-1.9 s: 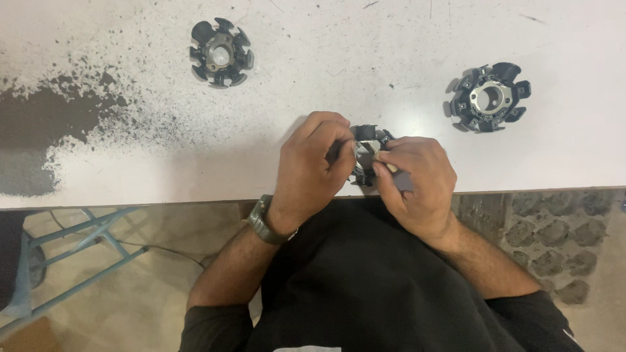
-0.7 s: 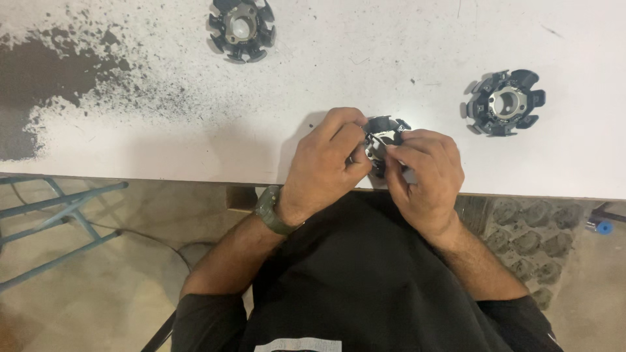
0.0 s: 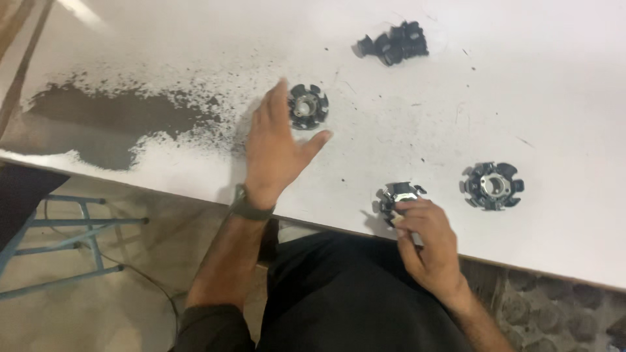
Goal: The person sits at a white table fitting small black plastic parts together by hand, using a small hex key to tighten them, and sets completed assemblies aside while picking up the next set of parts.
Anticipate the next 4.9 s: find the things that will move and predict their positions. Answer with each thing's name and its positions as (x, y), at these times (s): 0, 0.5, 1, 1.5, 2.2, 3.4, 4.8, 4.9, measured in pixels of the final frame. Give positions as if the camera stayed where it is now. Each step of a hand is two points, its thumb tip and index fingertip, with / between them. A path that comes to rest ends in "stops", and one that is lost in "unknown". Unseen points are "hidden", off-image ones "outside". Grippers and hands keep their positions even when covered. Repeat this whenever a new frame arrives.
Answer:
black and silver stator core: (401, 204) (474, 189) (483, 189) stops
black and silver stator core: (305, 107) (370, 195) (374, 200) (376, 200) (382, 205) (381, 207) (374, 204) (374, 204)
small blade with yellow taped grip: (399, 220) (466, 199) (399, 190) (405, 208) (413, 219) (401, 220) (482, 202) (500, 189)
left hand: (326, 136)/(279, 81) (362, 224)/(380, 161) (383, 223)/(374, 180) (384, 215)/(377, 190) (388, 215)/(386, 196) (384, 209)/(379, 202) (295, 142)/(278, 126) (285, 146)/(265, 126)
right hand: (406, 229)/(406, 226) (467, 204)/(469, 199) (397, 195)/(404, 182) (396, 206)/(407, 195) (401, 216)/(415, 207) (394, 218)/(401, 211) (476, 202)/(492, 196) (493, 198)/(510, 190)

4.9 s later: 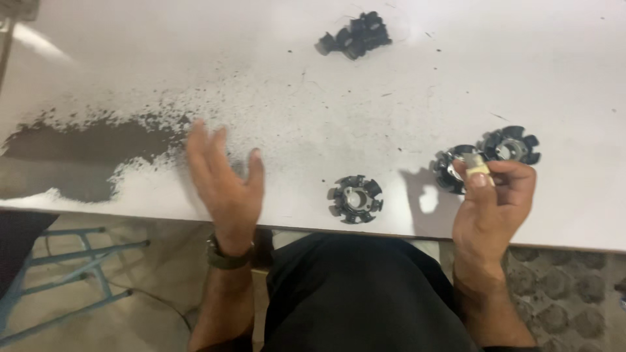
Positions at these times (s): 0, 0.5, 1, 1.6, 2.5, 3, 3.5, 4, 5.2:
black and silver stator core: (458, 168) (458, 168) (458, 168) (458, 168) (458, 168) (458, 168) (458, 168) (458, 168) (429, 178)
black and silver stator core: (356, 199) (360, 200) (359, 201) (360, 206) (357, 207) (358, 207) (359, 209) (359, 211) (443, 176)
small blade with yellow taped grip: (476, 168) (389, 202) (389, 201) (385, 211) (372, 208) (373, 186) (375, 164) (376, 153) (376, 153)
left hand: (258, 154)/(233, 137) (360, 200)/(354, 186) (357, 193)/(359, 184) (355, 192)/(353, 184) (345, 200)/(347, 191) (345, 200)/(346, 192) (284, 169)/(277, 154) (293, 175)/(282, 157) (275, 181)/(264, 165)
right hand: (471, 177)/(486, 168) (379, 200)/(386, 193) (377, 200)/(384, 192) (376, 209)/(381, 202) (367, 213)/(371, 202) (365, 216)/(365, 205) (365, 198)/(377, 184) (349, 243)/(358, 221) (414, 203)/(431, 189)

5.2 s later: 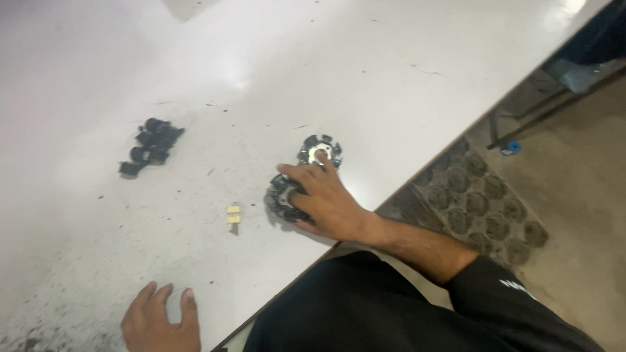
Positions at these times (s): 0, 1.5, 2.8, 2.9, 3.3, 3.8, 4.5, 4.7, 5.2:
black and silver stator core: (291, 196) outside hidden hidden hidden hidden hidden hidden hidden
small blade with yellow taped grip: (234, 217) (234, 217) (231, 204) (231, 199) (196, 245) outside (204, 238) stops
left hand: (185, 299)/(163, 295) (185, 297)/(162, 295) (243, 215)/(228, 207) (238, 211)/(232, 205) (198, 251)/(194, 252) outside (288, 271)/(259, 227) (314, 265)/(301, 243) (270, 237)/(291, 257)
right hand: (296, 226)/(297, 208) (405, 72)/(442, 40) unknown

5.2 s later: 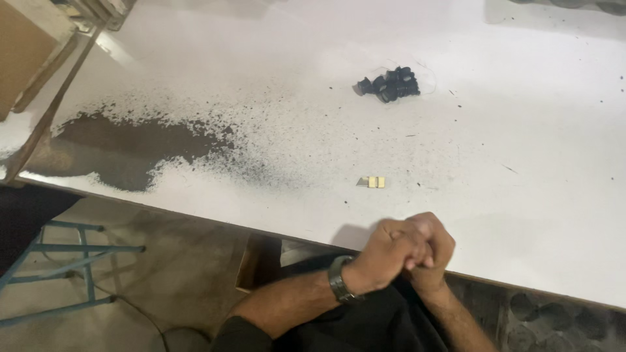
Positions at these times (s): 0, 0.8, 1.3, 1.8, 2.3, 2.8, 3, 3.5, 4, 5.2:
small blade with yellow taped grip: (373, 182) (373, 182) (373, 182) (373, 182) (365, 184) (412, 214) (413, 219) (419, 223) (441, 216) (421, 219)
small black plastic bobbin: hidden hidden hidden hidden hidden hidden hidden (384, 132) (386, 199) (385, 227)
small black plastic bobbin: hidden hidden hidden hidden hidden hidden hidden hidden (383, 184) (371, 178)
left hand: (423, 229)/(418, 258) (453, 285)/(451, 222) (416, 267)/(421, 206) (448, 266)/(460, 246) (346, 206)/(343, 192) (351, 201)/(347, 187) (381, 153)/(374, 124) (395, 140)/(390, 119) (393, 228)/(383, 189) (375, 247)/(387, 224)
right hand: (397, 232)/(407, 231) (463, 298)/(435, 299) (434, 281)/(422, 214) (484, 217)/(456, 226) (382, 192)/(380, 176) (415, 219)/(420, 215) (414, 225)/(415, 223) (417, 229)/(417, 225) (435, 226)/(442, 220) (425, 232)/(426, 222)

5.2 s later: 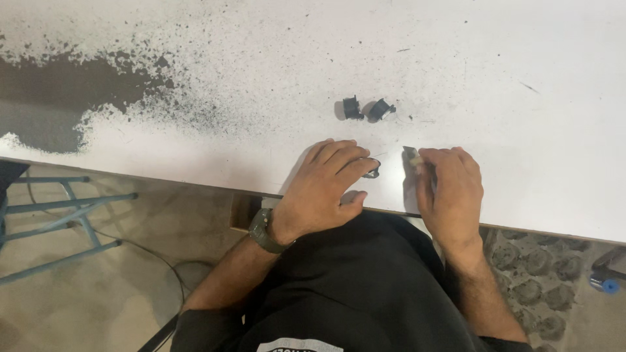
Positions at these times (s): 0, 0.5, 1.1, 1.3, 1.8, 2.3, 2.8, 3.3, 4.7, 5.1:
small blade with yellow taped grip: (414, 157) (397, 152) (401, 164) (414, 171) (386, 200) (385, 203) (385, 202) (381, 202) (391, 160) (383, 170)
small black plastic bobbin: (371, 168) (369, 172) (379, 175) (377, 175) (377, 177) (377, 177) (376, 178) (376, 176) (376, 178) (372, 189)
left hand: (359, 191)/(373, 164) (355, 177)/(368, 168) (354, 189)/(354, 183) (363, 196)/(358, 178) (365, 188)/(366, 178) (367, 191)/(369, 185) (363, 190)/(363, 185) (363, 189)/(365, 178) (363, 190)/(362, 179) (358, 193)/(359, 187)
right hand: (419, 169)/(420, 158) (380, 192)/(389, 167) (376, 190)/(392, 175) (391, 191)/(399, 181) (381, 199)/(389, 194) (380, 200)/(385, 193) (381, 200)/(387, 196) (381, 199)/(383, 201) (378, 192)/(382, 170) (370, 200)/(376, 181)

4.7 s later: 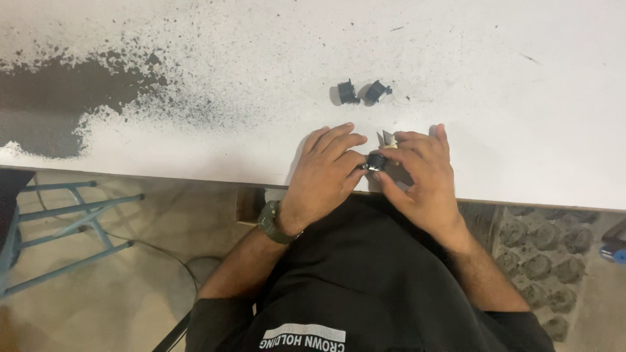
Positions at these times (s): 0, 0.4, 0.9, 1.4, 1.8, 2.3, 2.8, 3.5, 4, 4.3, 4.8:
small blade with yellow taped grip: (389, 142) (381, 152) (383, 154) (384, 155) (398, 170) (388, 197) (431, 146) (392, 146) (389, 150) (395, 151) (401, 169)
small black plastic bobbin: (376, 161) (372, 173) (372, 171) (372, 174) (375, 170) (375, 173) (422, 132) (466, 90) stops
small black plastic bobbin: (346, 92) (346, 92) (346, 92) (346, 92) (346, 92) (346, 92) (346, 92) (357, 160) (372, 175) (375, 166) (372, 163)
left hand: (363, 174)/(362, 164) (359, 177)/(359, 172) (358, 183)/(355, 183) (356, 175)/(351, 172) (362, 178)/(354, 174) (365, 182)/(358, 178) (358, 140)/(343, 127) (350, 170)/(366, 139) (362, 183)/(375, 161) (365, 181)/(368, 167) (367, 180)/(363, 166)
right hand: (379, 175)/(381, 153) (372, 184)/(376, 164) (368, 185)/(379, 166) (370, 186)/(380, 168) (386, 184)/(394, 177) (381, 193)/(385, 189) (427, 155)/(433, 148) (383, 182)/(382, 158) (378, 182)/(382, 162) (378, 180)/(387, 165) (387, 183)/(392, 174)

